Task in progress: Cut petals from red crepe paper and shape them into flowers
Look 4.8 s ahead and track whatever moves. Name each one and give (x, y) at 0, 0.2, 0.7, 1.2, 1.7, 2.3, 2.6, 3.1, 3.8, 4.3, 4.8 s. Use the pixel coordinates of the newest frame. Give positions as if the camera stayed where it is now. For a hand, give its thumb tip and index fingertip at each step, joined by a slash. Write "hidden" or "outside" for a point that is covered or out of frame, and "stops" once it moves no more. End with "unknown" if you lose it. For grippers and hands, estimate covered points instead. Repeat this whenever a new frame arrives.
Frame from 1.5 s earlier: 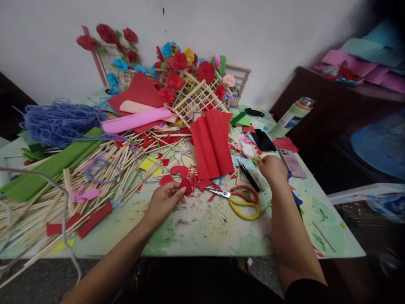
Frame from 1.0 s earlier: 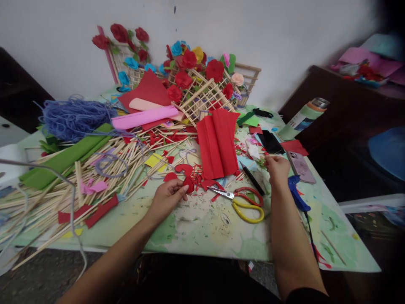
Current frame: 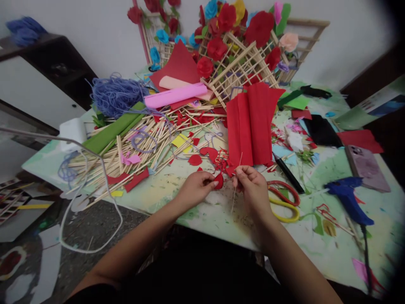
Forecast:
thin wooden stick: (237, 181) (241, 173) (244, 173) (245, 174) (243, 176) (288, 178) (284, 179) (276, 179) (254, 180) (243, 171) (250, 166)
red crepe paper petal: (219, 181) (219, 186) (222, 185) (222, 185) (222, 185) (222, 185) (222, 185) (222, 184) (226, 177) (235, 184) (235, 171)
left hand: (218, 182)/(216, 187) (218, 187)/(217, 191) (227, 195)/(225, 197) (219, 194)/(222, 199) (226, 192)/(227, 196) (215, 182)/(213, 185) (218, 178)/(212, 186) (223, 188)/(218, 180) (231, 174)/(224, 171) (241, 182)/(237, 184) (236, 171)/(234, 173)
right hand: (236, 168)/(235, 173) (239, 168)/(238, 173) (243, 168)/(243, 171) (236, 179)/(237, 179) (233, 182)/(233, 188) (309, 168)/(307, 172) (295, 173)/(294, 171) (281, 176)/(279, 175) (254, 179)/(249, 176) (246, 181)/(241, 177) (246, 178)/(242, 175)

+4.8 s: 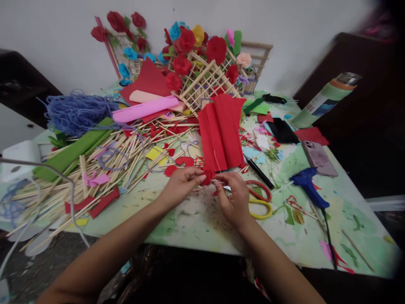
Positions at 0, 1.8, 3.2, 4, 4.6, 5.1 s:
blue hot glue gun: (308, 183) (299, 181) (237, 207) (248, 181) (251, 182) (251, 182)
red crepe paper petal: (206, 177) (202, 162) (202, 162) (209, 168) (213, 174) (212, 175)
left hand: (207, 177)/(206, 179) (203, 162)/(202, 162) (203, 162)/(200, 162) (211, 169)/(207, 168) (214, 177)/(211, 174) (213, 174)/(210, 175)
right hand: (217, 183)/(214, 180) (267, 186)/(275, 184) (220, 205)/(224, 200) (239, 186)/(244, 172) (210, 177)/(211, 177) (216, 172)/(217, 183)

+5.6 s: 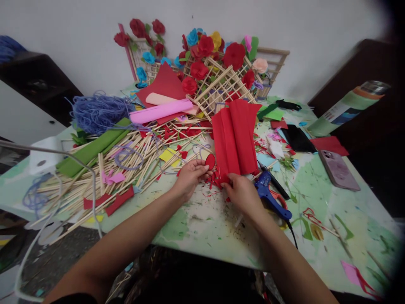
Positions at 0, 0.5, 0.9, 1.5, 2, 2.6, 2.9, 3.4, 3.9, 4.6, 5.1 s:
blue hot glue gun: (267, 191) (267, 191) (267, 191) (263, 190) (263, 190) (245, 207) (237, 204) (237, 201) stops
red crepe paper petal: (209, 161) (218, 177) (215, 175) (209, 161) (209, 162) (213, 167) stops
left hand: (210, 167)/(206, 164) (213, 176)/(220, 176) (213, 172)/(216, 169) (210, 166)/(206, 163) (209, 165)/(205, 164) (215, 169)/(211, 170) stops
right hand: (224, 184)/(227, 187) (227, 181)/(227, 185) (225, 180)/(226, 186) (255, 192)/(258, 179) (265, 200)/(267, 186) (242, 214)/(243, 199) (231, 212)/(234, 201) (230, 209)/(234, 200) (231, 207)/(234, 196) stops

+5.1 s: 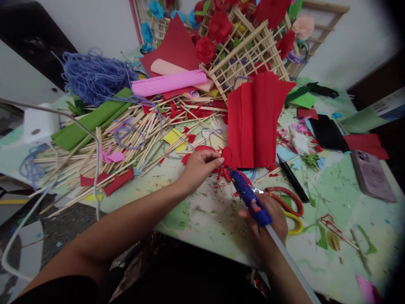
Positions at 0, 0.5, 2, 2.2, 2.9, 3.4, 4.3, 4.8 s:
blue hot glue gun: (250, 198) (312, 190) (248, 201) (252, 199) (254, 197) (293, 188) (295, 195) (295, 195)
red crepe paper petal: (226, 156) (225, 154) (229, 159) (229, 158) (229, 158) (224, 152) (220, 147) (219, 146)
left hand: (226, 160)/(223, 161) (225, 158)/(221, 159) (229, 162)/(226, 164) (229, 162)/(226, 164) (228, 161)/(225, 162) (223, 154)/(221, 155) (219, 150)/(218, 152) (219, 149)/(216, 151)
right hand: (242, 204)/(247, 197) (290, 196)/(301, 191) (239, 207)/(246, 201) (242, 205)/(248, 198) (243, 204)/(250, 200) (285, 197)/(298, 190) (243, 198)/(241, 201) (241, 195)/(240, 199)

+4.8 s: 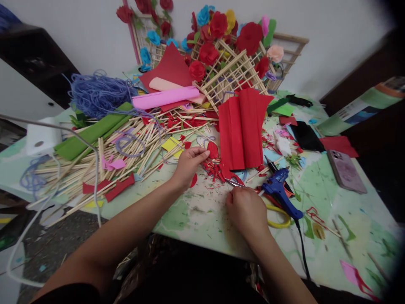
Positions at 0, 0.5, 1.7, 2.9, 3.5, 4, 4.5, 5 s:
right hand: (235, 194)/(235, 198) (238, 193)/(239, 196) (232, 189)/(227, 188) (231, 186)/(227, 184) (229, 187)/(226, 186) (230, 188)/(226, 187) (228, 189)/(224, 188) (228, 190)/(223, 190)

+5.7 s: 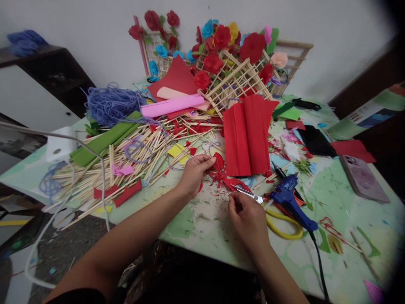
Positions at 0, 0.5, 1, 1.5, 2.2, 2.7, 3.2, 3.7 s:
left hand: (218, 159)/(216, 162) (217, 158)/(215, 162) (217, 157)/(214, 161) (216, 157)/(213, 160) (219, 163)/(214, 157) stops
right hand: (232, 199)/(228, 198) (231, 198)/(227, 199) (230, 199)/(227, 202) (230, 199)/(227, 203) (229, 199)/(226, 200) (244, 181)/(242, 185) (232, 185)/(230, 189) (234, 186)/(230, 188)

